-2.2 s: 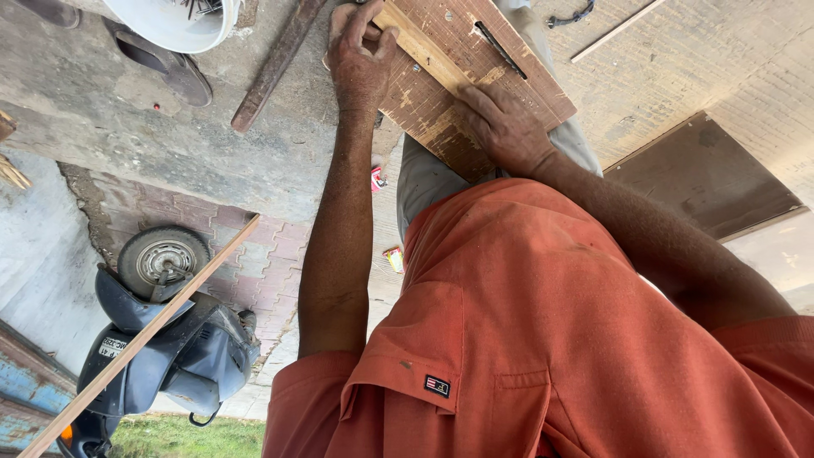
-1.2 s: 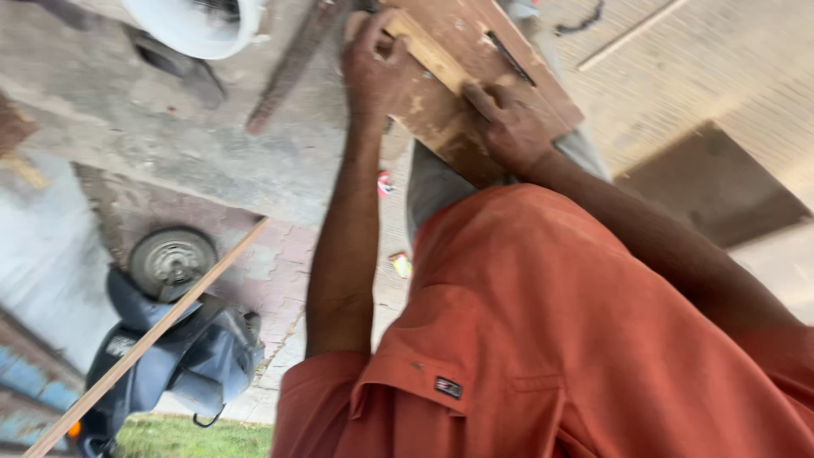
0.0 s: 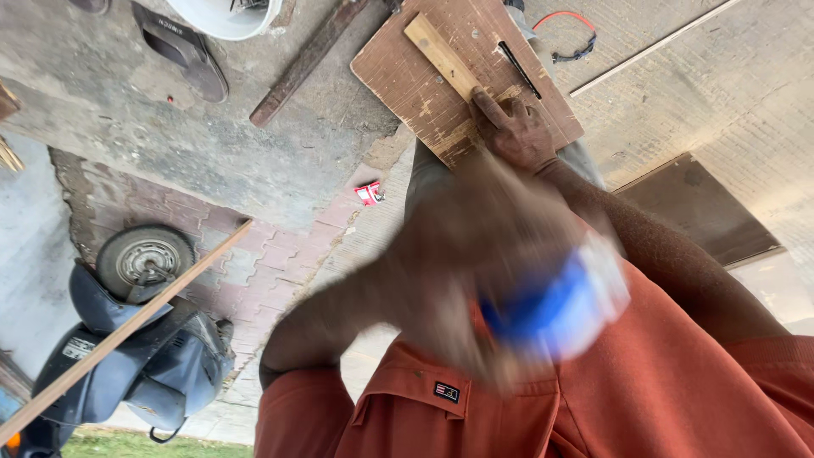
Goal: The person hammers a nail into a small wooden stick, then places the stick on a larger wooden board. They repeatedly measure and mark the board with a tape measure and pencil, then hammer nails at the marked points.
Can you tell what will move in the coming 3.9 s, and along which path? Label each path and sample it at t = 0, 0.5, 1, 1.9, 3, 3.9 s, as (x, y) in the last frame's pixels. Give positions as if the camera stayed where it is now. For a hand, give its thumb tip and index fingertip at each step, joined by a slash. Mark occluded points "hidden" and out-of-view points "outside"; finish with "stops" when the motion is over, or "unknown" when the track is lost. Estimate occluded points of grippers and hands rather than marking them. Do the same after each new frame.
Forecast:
brown slotted wooden board: (466, 76) (483, 133) (486, 146) (495, 121) (501, 117) (504, 118)
short pale wooden stick: (458, 74) hidden hidden (496, 97) (500, 92) (504, 94)
blue tape measure: (549, 303) outside (409, 221) (358, 196) stops
left hand: (526, 335)/(542, 244) outside (440, 227)/(442, 215) (367, 190)/(364, 187) stops
right hand: (490, 114)/(481, 88) (490, 132)/(483, 114) (497, 132)/(492, 122) (511, 130)/(503, 108) (516, 131)/(509, 106) (522, 128)/(514, 105)

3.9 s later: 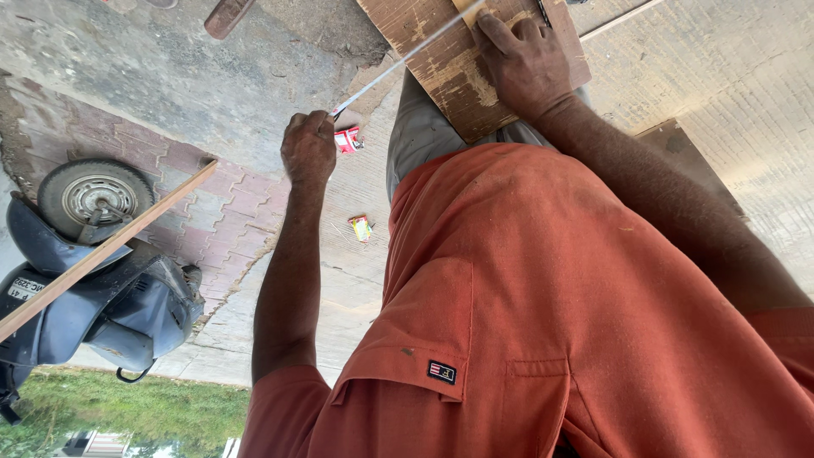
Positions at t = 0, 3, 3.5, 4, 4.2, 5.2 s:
brown slotted wooden board: (471, 45) hidden (468, 39) (482, 31) (472, 38) (473, 37)
short pale wooden stick: (472, 15) hidden (466, 6) outside (461, 5) (466, 5)
blue tape measure: (320, 126) (343, 174) (376, 31) (377, 6) outside outside
left hand: (328, 120)/(325, 116) (349, 168)/(348, 170) outside/(372, 8) unknown

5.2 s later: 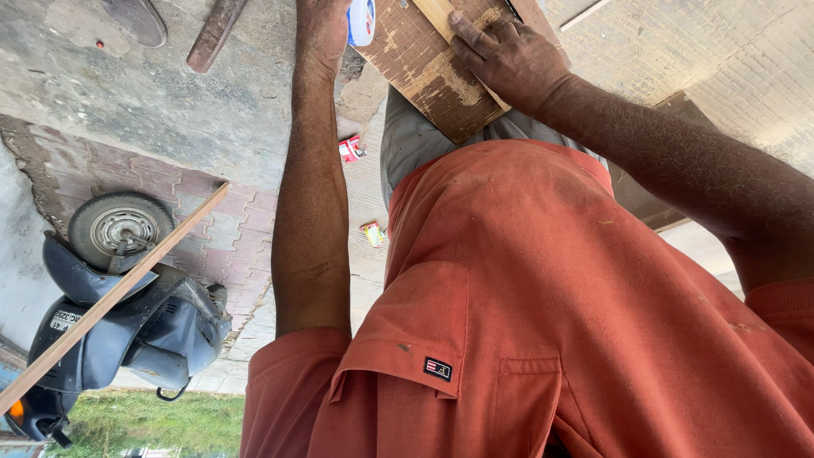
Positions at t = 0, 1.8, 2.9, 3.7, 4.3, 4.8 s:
brown slotted wooden board: (455, 51) (437, 12) outside outside outside outside
short pale wooden stick: (444, 22) outside outside outside stops
claw hammer: (218, 31) (218, 31) (372, 90) (368, 95) outside outside
left hand: outside outside (362, 116)/(348, 97) (366, 103)/(347, 85) (305, 38)/(276, 25) unknown
right hand: (487, 68)/(454, 40) (478, 69)/(443, 38) (480, 52)/(445, 20) (480, 54)/(445, 30) (475, 53)/(445, 31) (481, 67)/(468, 45)

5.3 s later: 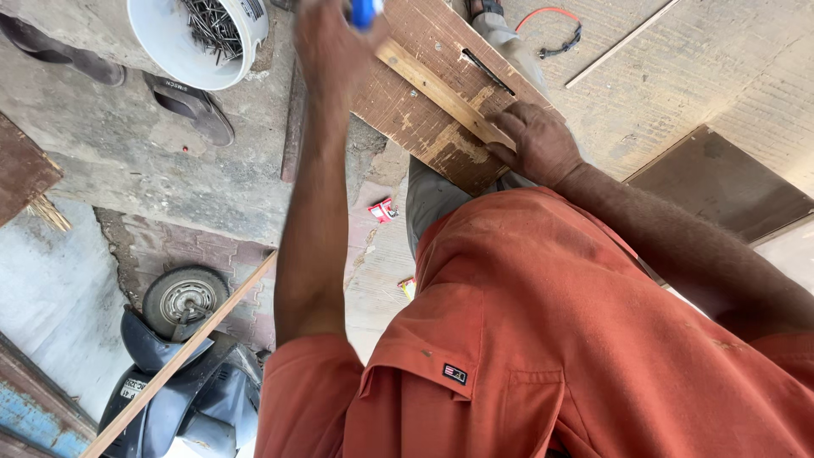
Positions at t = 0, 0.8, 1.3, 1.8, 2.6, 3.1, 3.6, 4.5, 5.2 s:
brown slotted wooden board: (448, 87) (434, 89) (441, 96) (437, 98) (441, 98) (438, 101) stops
short pale wooden stick: (440, 93) (446, 85) (452, 94) (448, 93) (455, 94) (453, 95) stops
blue tape measure: (362, 10) (380, 194) (372, 183) (370, 183) (399, 203) (406, 210) (406, 206) (401, 202) (399, 201)
left hand: (378, 6)/outside (392, 190)/(391, 184) (378, 177)/(373, 174) (377, 178)/(372, 176) (405, 198)/(402, 196) (413, 205)/(411, 204) (414, 202)/(410, 199) (408, 199)/(405, 196) (404, 197)/(402, 195)
right hand: (492, 149)/(491, 118) (487, 112)/(494, 104) (511, 153)/(538, 69) (505, 153)/(532, 68) (508, 150)/(534, 64) (506, 151)/(532, 68) (504, 152)/(531, 70) (504, 152)/(531, 70) (504, 161)/(516, 123)

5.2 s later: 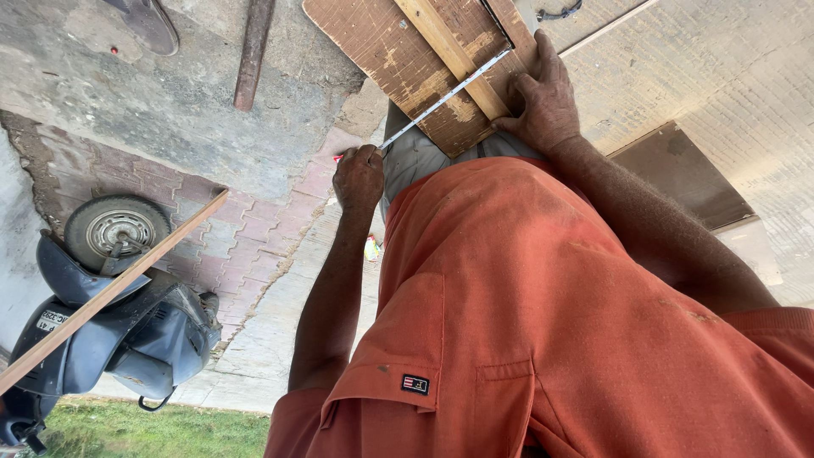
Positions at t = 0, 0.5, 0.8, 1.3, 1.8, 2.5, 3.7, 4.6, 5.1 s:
brown slotted wooden board: (426, 51) (427, 50) (429, 40) (429, 35) (426, 39) (427, 41) (413, 20) (434, 36) (417, 36)
short pale wooden stick: (449, 48) (447, 47) (442, 36) (442, 34) (442, 38) (443, 39) (424, 29) (434, 36) (430, 39)
blue tape measure: (370, 156) (369, 156) (352, 164) (360, 129) (373, 163) (372, 159) hidden hidden hidden
claw hammer: (254, 51) (254, 51) (254, 51) (254, 51) (254, 51) (254, 51) (254, 51) (300, 34) (419, 155)
left hand: (376, 153)/(374, 150) (377, 155)/(374, 152) (363, 153)/(361, 151) (370, 123)/(367, 123) (381, 159)/(377, 159) (380, 153)/(376, 153) unknown
right hand: (492, 128)/(512, 87) (490, 118)/(528, 58) (491, 117)/(549, 23) (493, 116)/(546, 23) (491, 116)/(543, 24) (493, 118)/(544, 25) (481, 113)/(520, 20) (491, 114)/(524, 28) (486, 120)/(522, 44)

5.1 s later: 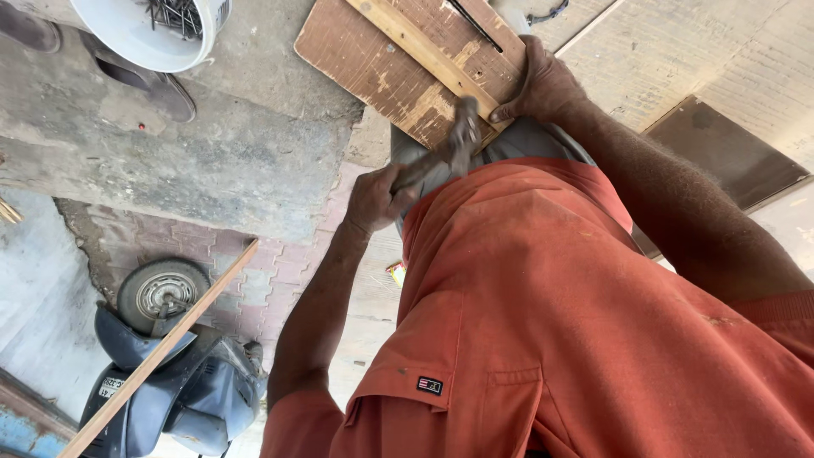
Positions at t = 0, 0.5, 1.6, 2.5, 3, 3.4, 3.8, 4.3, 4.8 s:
brown slotted wooden board: (413, 53) (420, 53) (414, 53) (415, 49) (413, 36) (414, 41) (406, 74) outside outside
short pale wooden stick: (426, 53) (430, 50) (425, 52) (424, 48) (423, 49) (424, 53) (419, 77) outside outside
claw hammer: (432, 159) (446, 186) (373, 139) (385, 115) (276, 60) (267, 89) stops
left hand: (419, 188)/(405, 173) (434, 191)/(417, 168) (375, 164)/(366, 155) (385, 151)/(373, 158) (299, 99)/(272, 93) (392, 109)/(385, 105) (388, 132)/(379, 119) (342, 81)/(328, 67) outside
right hand: (495, 119)/(518, 39) (500, 116)/(527, 42) (493, 118)/(520, 47) (490, 116)/(518, 42) (500, 60)/(508, 64) (500, 52)/(506, 62) (503, 85)/(517, 98) (494, 15)/(516, 38) outside

